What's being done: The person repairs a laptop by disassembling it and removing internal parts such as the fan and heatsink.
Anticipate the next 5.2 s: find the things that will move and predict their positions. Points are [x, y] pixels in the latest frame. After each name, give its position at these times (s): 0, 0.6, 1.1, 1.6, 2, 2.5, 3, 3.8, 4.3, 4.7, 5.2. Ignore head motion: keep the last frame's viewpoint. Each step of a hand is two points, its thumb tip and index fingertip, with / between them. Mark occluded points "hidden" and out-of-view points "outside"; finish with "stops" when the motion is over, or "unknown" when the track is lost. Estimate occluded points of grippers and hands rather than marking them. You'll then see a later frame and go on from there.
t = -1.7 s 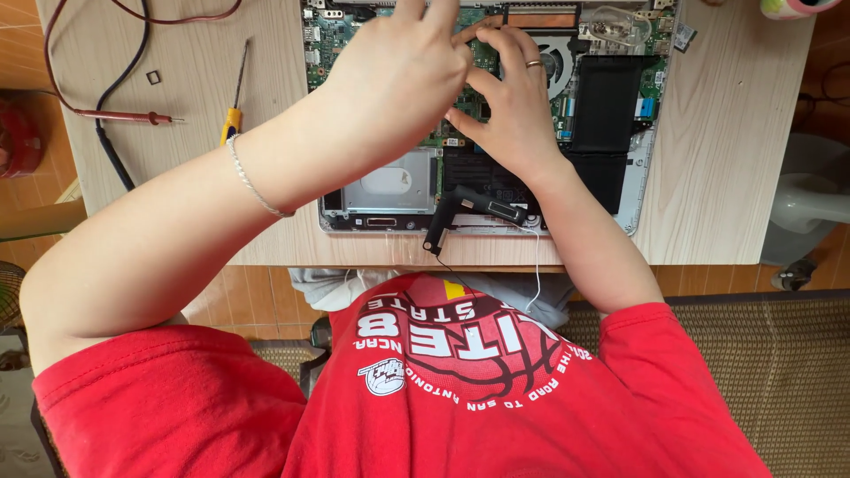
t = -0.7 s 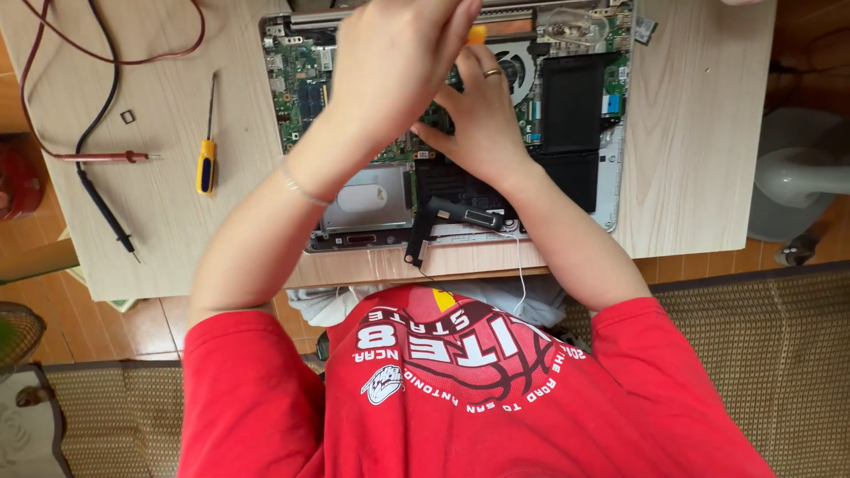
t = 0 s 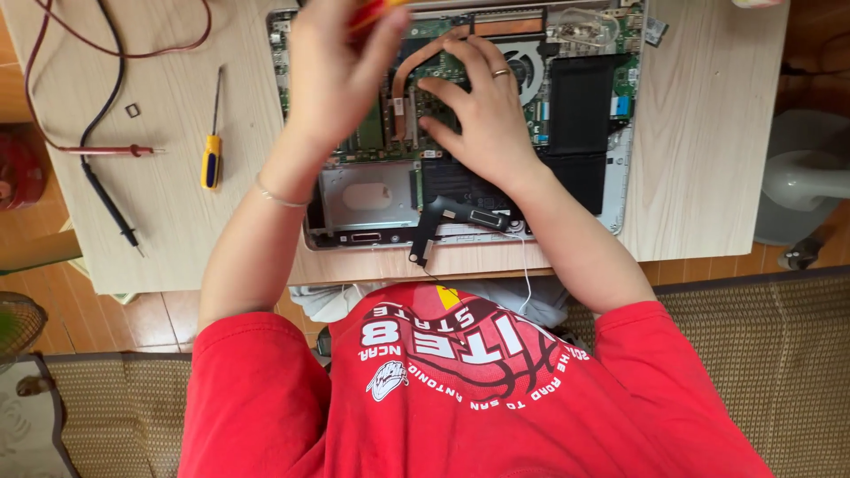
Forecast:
yellow and red screwdriver: [390, 4] [258, 81] [336, 77] [340, 82] [366, 127] [398, 143] [310, 62] [327, 116] [328, 121] [327, 119] [320, 101]
left hand: [391, 11]/[385, 2] [253, 87]/[259, 75] [334, 92]/[323, 72] [336, 93]/[327, 72] [378, 111]/[369, 88] [397, 136]/[397, 102] [291, 92]/[281, 68] [305, 102]/[302, 115] [310, 109]/[302, 124] [305, 104]/[301, 119] [285, 79]/[294, 94]
right hand: [427, 125]/[427, 88] [457, 93]/[446, 79] [533, 71]/[566, 25] [433, 146]/[420, 143] [452, 106]/[443, 93] [443, 120]/[425, 100] [434, 134]/[436, 106] [425, 159]/[433, 100] stops

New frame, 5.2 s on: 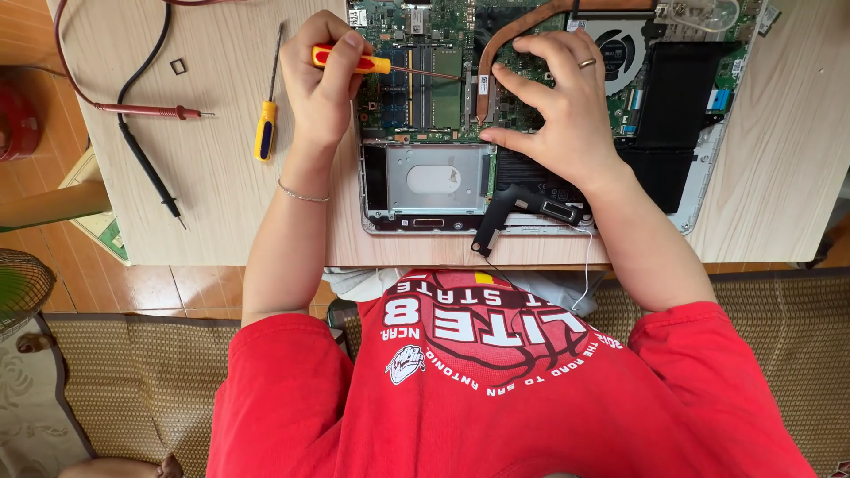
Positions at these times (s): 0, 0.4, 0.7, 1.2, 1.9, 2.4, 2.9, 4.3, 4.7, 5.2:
yellow and red screwdriver: [385, 66] [378, 60] [389, 62] [353, 39] [441, 143] [411, 161] [378, 181] [355, 430] [424, 412] [393, 318]
copper heatsink with heat pipe: [537, 16] [532, 17] [528, 15] [552, 5] [534, 26] [672, 92] [756, 138] [759, 100] stops
left hand: [351, 37]/[356, 55] [338, 29]/[347, 49] [350, 31]/[356, 48] [297, 24]/[322, 28] [470, 139]/[462, 108] [568, 226]/[585, 197] [412, 151]/[421, 143] [286, 434]/[285, 317] [366, 348]/[364, 257] [473, 302]/[466, 235]
right hand: [492, 140]/[503, 81] [495, 127]/[505, 70] [493, 118]/[511, 51] [489, 133]/[509, 62] [477, 151]/[476, 113] [610, 200]/[665, 123] [752, 187]/[775, 167] outside outside outside

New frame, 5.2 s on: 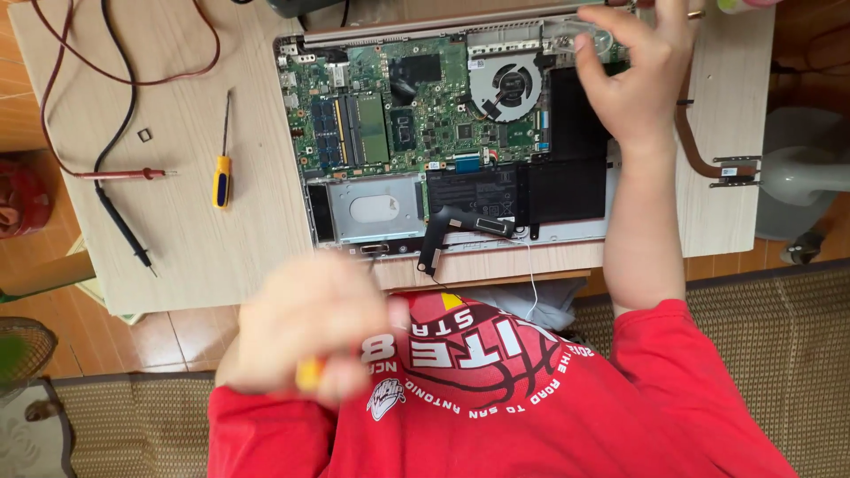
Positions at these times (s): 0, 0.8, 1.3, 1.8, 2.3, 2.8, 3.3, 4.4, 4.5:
yellow and red screwdriver: [313, 372] [432, 163] [252, 165] [268, 159] stops
yellow and blue screwdriver: [223, 159] [223, 159] [223, 159] [218, 172] [309, 173] [422, 173] [427, 163] [423, 158] [419, 156]
laptop cooling fan: [506, 86] [506, 86] [506, 86] [506, 86] [506, 86] [506, 86] [506, 86] [524, 91] [522, 92]
left hand: [376, 353]/[385, 291] [435, 177]/[433, 161] [267, 176]/[261, 156] [237, 181]/[219, 162] [322, 173]/[312, 148] [420, 171]/[418, 150] [417, 167]/[420, 143] [418, 161]/[414, 144] [416, 158]/[412, 142]
right hand: [581, 50]/[589, 21] [504, 143]/[513, 62] [507, 133]/[515, 69] [505, 130]/[515, 64] [499, 132]/[509, 62] [497, 133]/[510, 64] [501, 136]/[514, 68] [508, 129]/[519, 57] [510, 127]/[518, 58]

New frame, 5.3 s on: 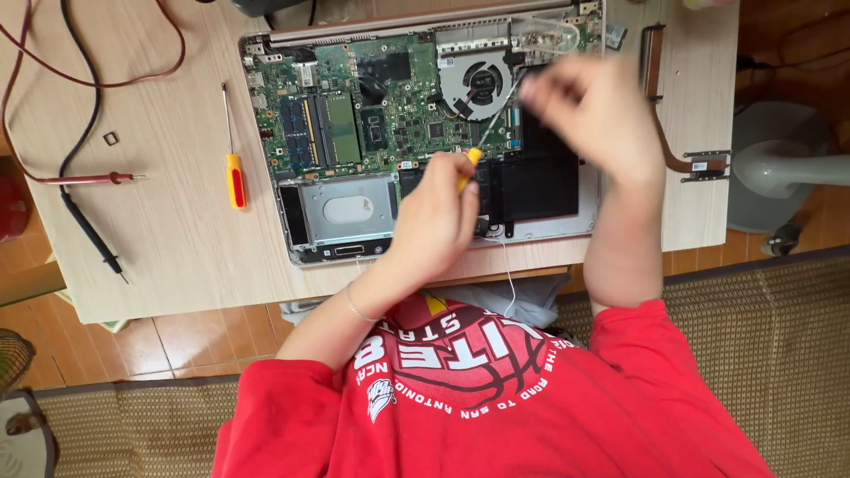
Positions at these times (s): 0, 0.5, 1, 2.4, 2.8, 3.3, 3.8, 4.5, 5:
yellow and blue screwdriver: [474, 154] [579, 145] [567, 148] [524, 137] [515, 129] [521, 104] [469, 74] [472, 89] [507, 62]
laptop cooling fan: [475, 86] [475, 86] [475, 86] [450, 82] [441, 73] [437, 59] [440, 52] [447, 47] [441, 52]
left hand: [474, 189]/[466, 164] [481, 197]/[488, 153] [408, 126]/[408, 89] [449, 125]/[443, 26] [425, 99]/[404, 21] [403, 76]/[389, 18] [409, 62]/[405, 30] [390, 108]/[393, 71] [394, 80]/[399, 54]
right hand: [529, 90]/[536, 91] [581, 152]/[555, 156] [557, 154]/[562, 138] [513, 135]/[515, 122] [504, 130]/[504, 110] [476, 109]/[513, 100] [432, 110]/[461, 50] [462, 98]/[475, 92] [479, 72]/[501, 68]

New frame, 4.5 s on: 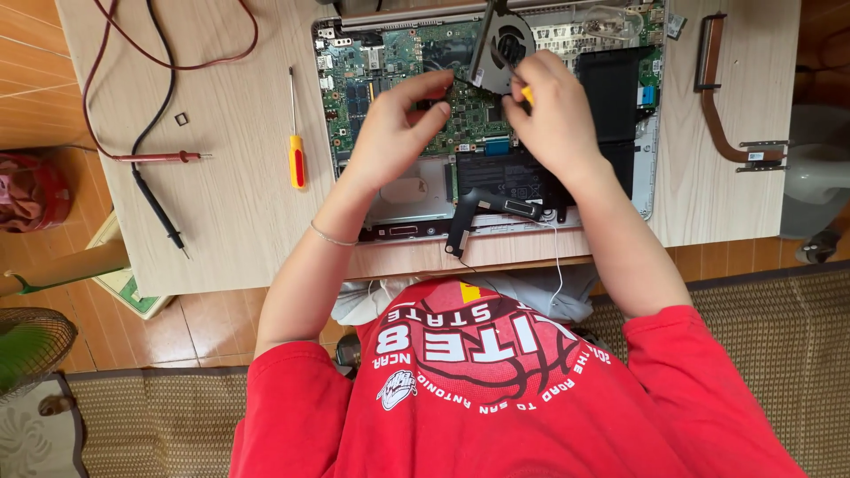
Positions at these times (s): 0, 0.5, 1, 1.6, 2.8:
yellow and blue screwdriver: [526, 92] [560, 65] [583, 96] [578, 148] [465, 209]
laptop cooling fan: [503, 49] [494, 54] [505, 74] [491, 145] [481, 150]
left hand: [444, 108]/[449, 72] [446, 80]/[452, 55] [433, 105]/[456, 87] [425, 170]/[426, 160] [456, 249]/[469, 221]
right hand: [513, 100]/[528, 95] [528, 74]/[552, 71] [572, 65]/[573, 72] [532, 165]/[566, 154] [457, 202]/[422, 194]

